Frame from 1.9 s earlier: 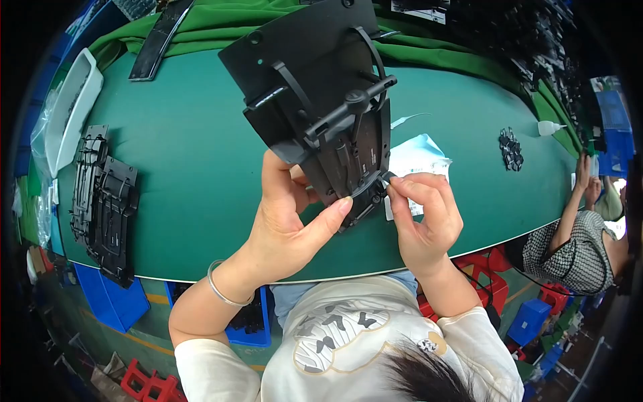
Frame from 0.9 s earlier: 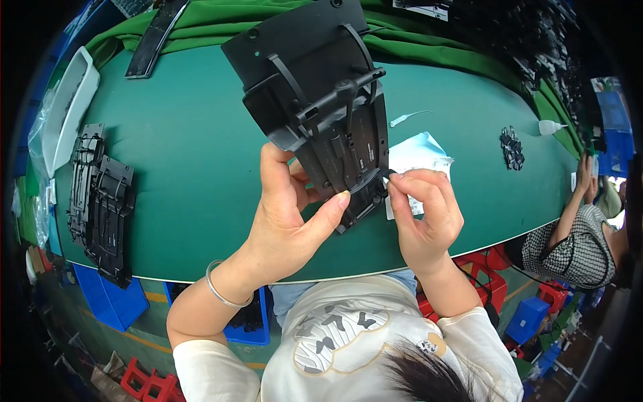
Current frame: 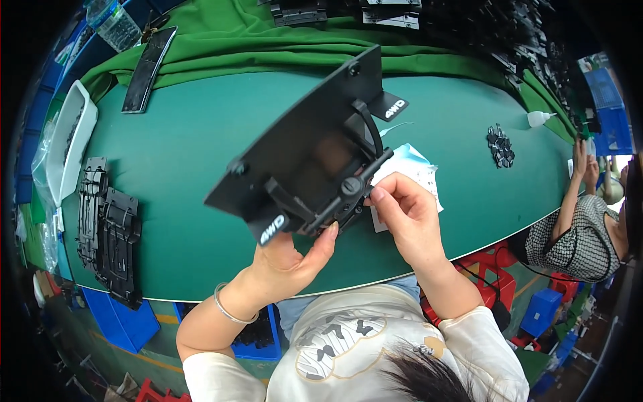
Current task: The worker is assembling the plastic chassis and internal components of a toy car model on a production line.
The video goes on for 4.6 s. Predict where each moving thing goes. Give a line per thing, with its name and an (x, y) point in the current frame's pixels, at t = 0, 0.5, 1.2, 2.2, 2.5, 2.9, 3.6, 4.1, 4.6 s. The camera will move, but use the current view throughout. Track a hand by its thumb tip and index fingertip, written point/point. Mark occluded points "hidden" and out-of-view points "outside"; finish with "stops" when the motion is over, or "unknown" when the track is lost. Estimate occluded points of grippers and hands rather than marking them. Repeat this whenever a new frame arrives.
black toy car chassis: (316, 156) (354, 224) (277, 188) (284, 146) (285, 148) (287, 147) (286, 149) (285, 151) (272, 156)
small black mud flap: hidden hidden hidden (428, 188) (416, 187) (415, 187) (415, 188) (427, 188) (401, 202)
left hand: (331, 233)/(332, 212) (334, 245)/(332, 188) (317, 234)/(319, 215) (303, 198)/(288, 156) (309, 206)/(296, 160) (313, 205)/(301, 162) unknown
right hand: (372, 191)/(370, 200) (377, 194)/(372, 207) (361, 195)/(361, 204) (439, 191)/(441, 183) (425, 194)/(427, 186) (426, 196)/(425, 188) (427, 195)/(426, 190) (436, 192)/(436, 185) (416, 206)/(403, 188)

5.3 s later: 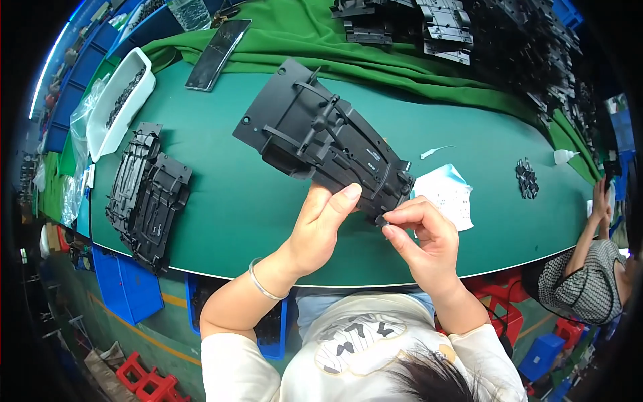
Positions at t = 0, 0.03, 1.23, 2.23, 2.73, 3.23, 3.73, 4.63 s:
black toy car chassis: (327, 141) (327, 140) (327, 139) (329, 142) (328, 145) (331, 159) (330, 158) (341, 186)
left hand: (350, 180)/(368, 166) (351, 183)/(370, 171) (357, 191)/(372, 183) (365, 194)/(375, 198) (367, 198)/(377, 196) (374, 207)/(376, 202) (375, 208)/(375, 201) (378, 219)/(380, 213)
right hand: (386, 230)/(390, 218) (386, 230)/(390, 218) (387, 224)/(390, 212) (385, 221)/(388, 209) (383, 221)/(388, 211) (382, 218)/(385, 225) (380, 219)/(388, 224) (420, 189)/(417, 189)

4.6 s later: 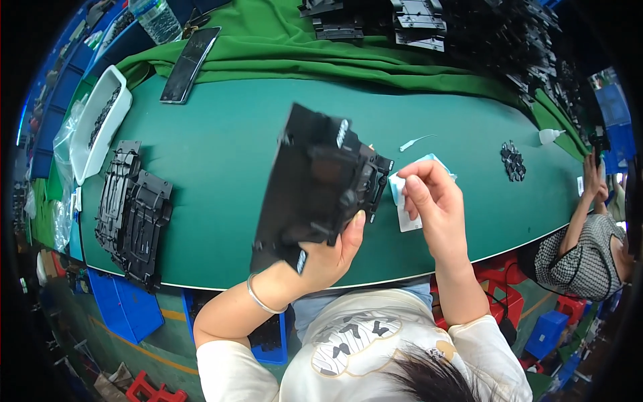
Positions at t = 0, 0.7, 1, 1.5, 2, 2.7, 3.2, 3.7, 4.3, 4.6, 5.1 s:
black toy car chassis: (321, 186) (338, 217) (318, 166) (323, 173) (336, 167) (110, 192) (124, 189) (109, 209) (103, 219) stops
black toy car chassis: (145, 227) (145, 227) (145, 227) (145, 227) (145, 227) (145, 227) (145, 232) (126, 218) hidden hidden hidden
small white glue bottle: (549, 136) (549, 136) (549, 136) (549, 136) (549, 136) (549, 136) (549, 136) (549, 136) (549, 136) (545, 136) (499, 196)
left hand: (361, 216)/(364, 210) (369, 239)/(366, 224) (364, 218)/(376, 192) (307, 167)/(329, 152) (302, 156)/(334, 141) (94, 191)/(100, 190) (117, 185)/(118, 189) (95, 213)/(94, 211) (192, 149)/(195, 131) (299, 161)/(304, 149) (304, 154)/(309, 148)
right hand: (402, 182)/(400, 182) (390, 177)/(391, 183) (396, 173)/(393, 179) (429, 185)/(422, 181) (447, 190)/(437, 184) (340, 237)/(335, 235) (164, 220)/(170, 222) (142, 200)/(142, 197) (537, 154)/(541, 155) (539, 137)/(542, 137) (490, 207)/(489, 189)

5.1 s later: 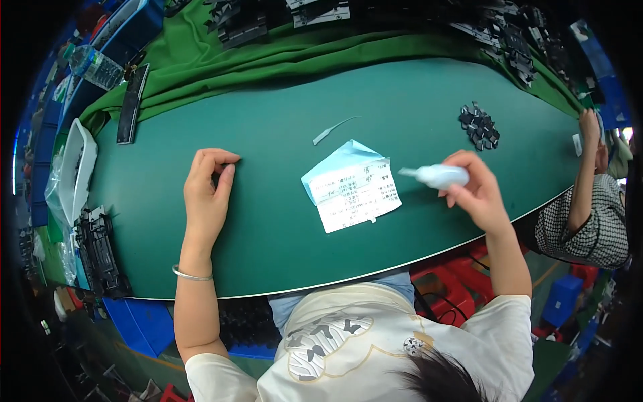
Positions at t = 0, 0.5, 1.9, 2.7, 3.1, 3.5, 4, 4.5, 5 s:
black toy car chassis: hidden hidden hidden hidden hidden outside (128, 85) (227, 141) (222, 149)
small white glue bottle: (440, 176) (411, 183) (430, 178) (505, 146) (529, 137) (527, 135) (536, 137) stops
left hand: (229, 166)/(232, 159) (231, 167)/(232, 160) (229, 167)/(231, 160) (222, 104)/(221, 91) outside (212, 1)/(192, 0) (108, 93)/(110, 94) (233, 169)/(231, 144) (224, 175)/(223, 152)
right hand: (451, 186)/(448, 163) (421, 196)/(426, 171) (425, 194)/(434, 172) (506, 153)/(504, 135) (518, 146)/(531, 131) (517, 143)/(532, 138) (468, 141)/(476, 130) (486, 130)/(488, 126) (453, 145)/(454, 135)

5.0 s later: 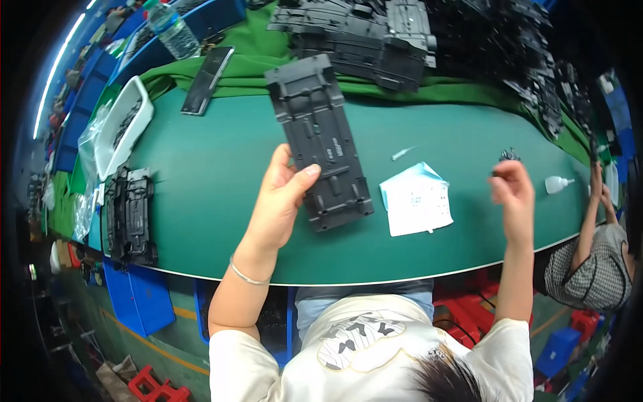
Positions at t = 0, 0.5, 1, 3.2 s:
black toy car chassis: (318, 143) (333, 157) (341, 166) hidden
small black mud flap: (494, 175) (439, 208) (448, 208) (440, 203)
left hand: (318, 166)/(314, 147) (312, 168)/(319, 156) (316, 169)/(326, 158) unknown
right hand: (494, 182)/(496, 174) (444, 213)/(443, 202) (450, 216)/(448, 206) (451, 207)/(448, 201)

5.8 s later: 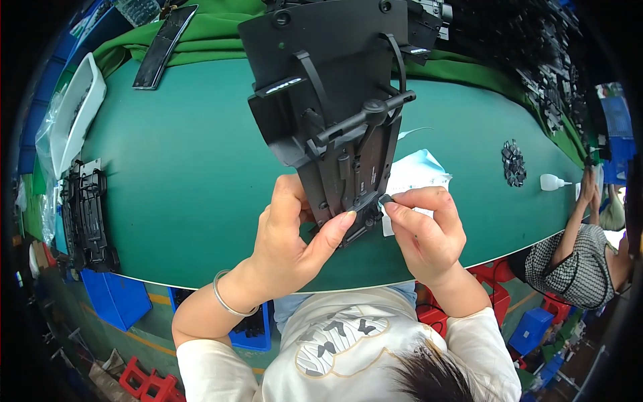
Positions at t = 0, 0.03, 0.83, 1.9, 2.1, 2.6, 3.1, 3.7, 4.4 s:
black toy car chassis: (337, 116) (337, 116) (344, 134) (304, 121) (307, 124) (310, 131) (312, 131) (315, 131) (335, 148)
small black mud flap: hidden hidden hidden (506, 150) (492, 171) (443, 191) (439, 192) (453, 194) (434, 215)
left hand: (349, 219)/(322, 187) (350, 219)/(322, 187) (352, 228)/(320, 207) (309, 178)/(290, 142) (312, 179)/(294, 140) (323, 180)/(306, 142) (326, 180)/(307, 144) (327, 181)/(308, 142) (327, 178)/(325, 148)
right hand: (393, 217)/(395, 205) (392, 217)/(395, 206) (389, 219)/(393, 209) (508, 154)/(511, 152) (494, 170)/(497, 165) (447, 199)/(453, 196) (448, 199)/(452, 197) (457, 199)/(466, 196) (436, 223)/(445, 212)

